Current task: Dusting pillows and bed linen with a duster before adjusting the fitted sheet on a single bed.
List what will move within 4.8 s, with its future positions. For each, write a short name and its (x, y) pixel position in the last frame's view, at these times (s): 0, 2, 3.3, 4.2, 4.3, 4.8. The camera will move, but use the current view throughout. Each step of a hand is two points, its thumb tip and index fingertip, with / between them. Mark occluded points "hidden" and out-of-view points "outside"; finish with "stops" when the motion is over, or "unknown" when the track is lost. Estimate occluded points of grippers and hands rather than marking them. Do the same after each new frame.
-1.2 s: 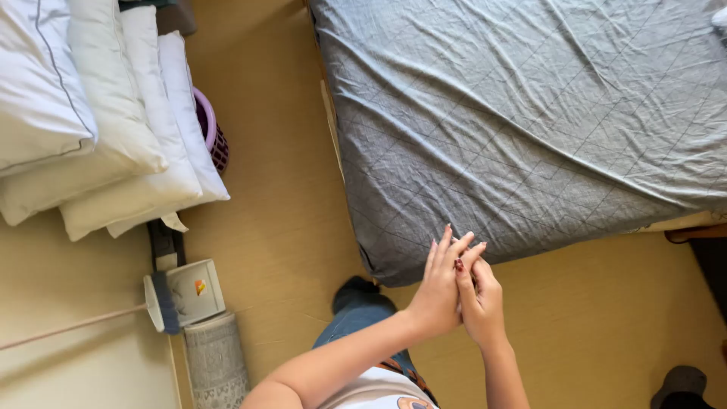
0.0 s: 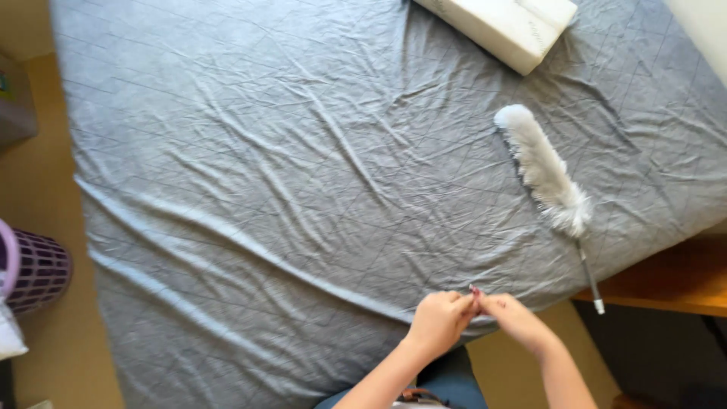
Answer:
white Bamboo foam pillow: (505, 23) (426, 147) (428, 162) (414, 184) (408, 186) (398, 183)
fluffy gray duster: (550, 182) (550, 182) (519, 177) (509, 106) (490, 118) (472, 147)
left hand: (474, 315)/(470, 307) (397, 245)/(400, 241) (387, 240)/(380, 245) (375, 267)/(338, 274) (365, 260)/(325, 274) (355, 171)/(335, 182)
right hand: (478, 295)/(466, 316) (496, 176)/(491, 176) (466, 207)/(460, 205) (488, 156)/(495, 163) (486, 173)/(491, 175) (474, 223)/(478, 222)

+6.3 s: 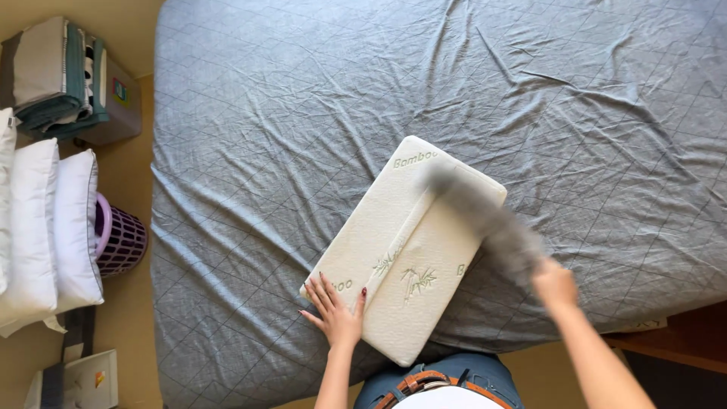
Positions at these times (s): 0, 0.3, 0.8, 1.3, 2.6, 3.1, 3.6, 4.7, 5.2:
white Bamboo foam pillow: (404, 250) (404, 250) (404, 250) (404, 250) (424, 244) (421, 218) (436, 251) (389, 254) (399, 250)
fluffy gray duster: (496, 227) (572, 228) (496, 243) (386, 350) (411, 277) (561, 212) (622, 167) (501, 187) (417, 291)
left hand: (364, 292)/(320, 276) (388, 244)/(356, 220) (335, 220)/(321, 226) (338, 328)/(353, 325) (365, 309)/(380, 311) (349, 226)/(337, 227) (380, 304)/(355, 268) (343, 316)/(330, 318) (330, 333)/(341, 314)
right hand: (535, 259)/(537, 268) (560, 267)/(557, 288) (495, 293)/(500, 294) (456, 324)/(444, 315) (485, 298)/(475, 293) (571, 255)/(578, 262) (570, 254)/(562, 256) (516, 230)/(523, 233) (487, 268)/(481, 269)

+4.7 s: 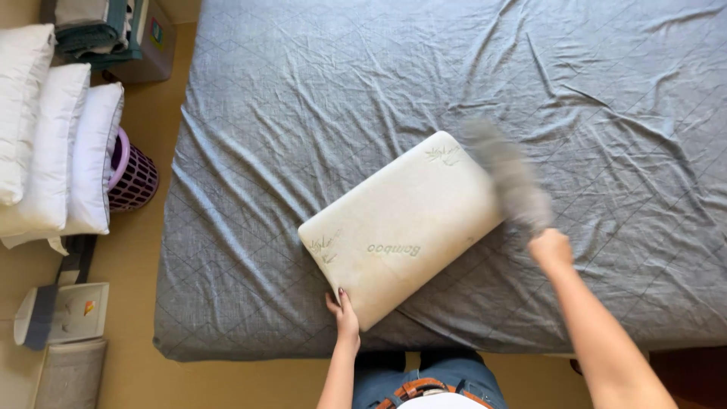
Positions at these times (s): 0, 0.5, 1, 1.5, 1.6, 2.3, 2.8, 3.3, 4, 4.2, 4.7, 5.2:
white Bamboo foam pillow: (400, 229) (411, 227) (411, 227) (411, 227) (411, 227) (397, 231) (391, 228) (370, 217) (373, 209) (368, 216) (361, 217) (386, 233)
fluffy gray duster: (517, 193) (418, 279) (361, 248) (490, 154) (422, 173) (378, 264) (465, 238) (502, 205) (338, 319) (440, 203) (464, 231) (458, 267)
left hand: (340, 292)/(326, 294) (325, 306)/(338, 293) (317, 308)/(350, 295) (325, 299)/(347, 294) (323, 294)/(347, 291) (357, 281)/(347, 288) (333, 269)/(356, 262) (310, 285)/(328, 272) (310, 284)/(328, 271) (307, 287)/(325, 274) (302, 277)/(321, 263) (339, 289)/(360, 283)
right hand: (525, 237)/(531, 242) (491, 267)/(485, 267) (431, 272)/(427, 275) (503, 200)/(509, 206) (466, 243)/(466, 243) (455, 306)/(452, 305) (479, 309)/(474, 301) (492, 278)/(488, 280) (434, 313)/(435, 308) (493, 258)/(493, 275) (471, 278)/(483, 276) (439, 252)/(457, 224)

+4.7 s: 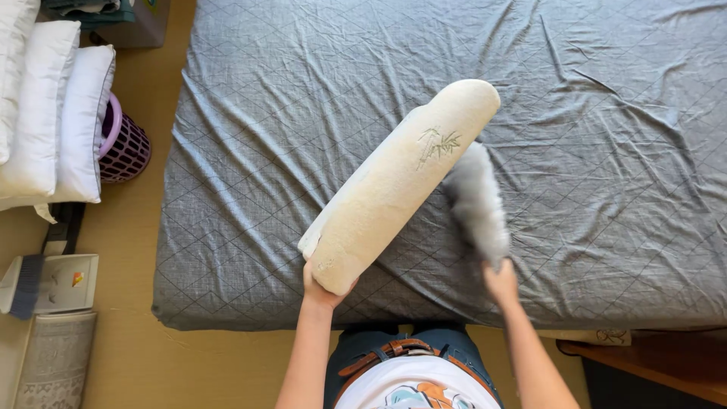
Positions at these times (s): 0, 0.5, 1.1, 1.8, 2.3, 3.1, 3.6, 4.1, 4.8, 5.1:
white Bamboo foam pillow: (395, 187) (409, 208) (365, 184) (316, 199) (240, 174) (131, 88) outside outside (23, 42) outside
fluffy gray duster: (479, 214) (472, 248) stops
left hand: (318, 246)/(338, 234) (354, 261)/(372, 258) (342, 255)/(342, 242) (285, 310)/(293, 284) (235, 253)/(233, 245) (120, 168)/(121, 171) (35, 92)/(29, 87) outside (1, 30)/(19, 32) outside
right hand: (482, 261)/(493, 260) (455, 233)/(475, 206) (427, 188)/(426, 186) (368, 172)/(377, 140) (301, 143)/(298, 113) (257, 82)/(256, 83) unknown

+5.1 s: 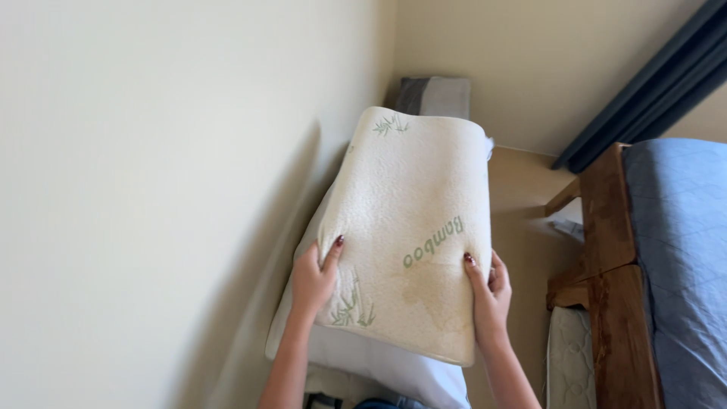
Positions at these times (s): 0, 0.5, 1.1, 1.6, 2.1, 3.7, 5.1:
white Bamboo foam pillow: (407, 233) (392, 394) (379, 377) (379, 377) hidden hidden hidden
left hand: (338, 249)/(330, 254) outside outside/(425, 368) (693, 372)/(654, 336) outside outside outside
right hand: (468, 264)/(479, 249) outside/(464, 396) (564, 406)/(539, 378) outside outside outside outside

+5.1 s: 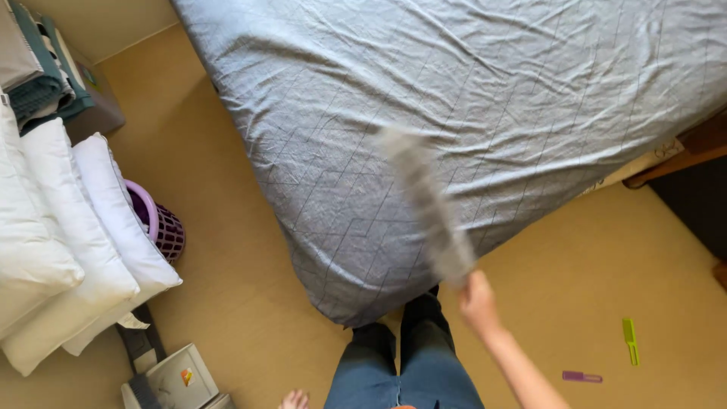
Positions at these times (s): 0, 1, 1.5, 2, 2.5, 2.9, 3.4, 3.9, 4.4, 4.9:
fluffy gray duster: (432, 214) (504, 185) (621, 80) outside (674, 73) outside outside outside outside outside
left hand: (286, 396)/(298, 388) (423, 247)/(393, 233) (417, 262)/(384, 252) unknown
right hand: (465, 287)/(465, 279) (466, 249)/(465, 247) (553, 187)/(548, 202) (675, 190)/(661, 207) (619, 168)/(612, 181) (646, 149)/(643, 162) (726, 128)/(706, 149) outside/(726, 140) outside outside

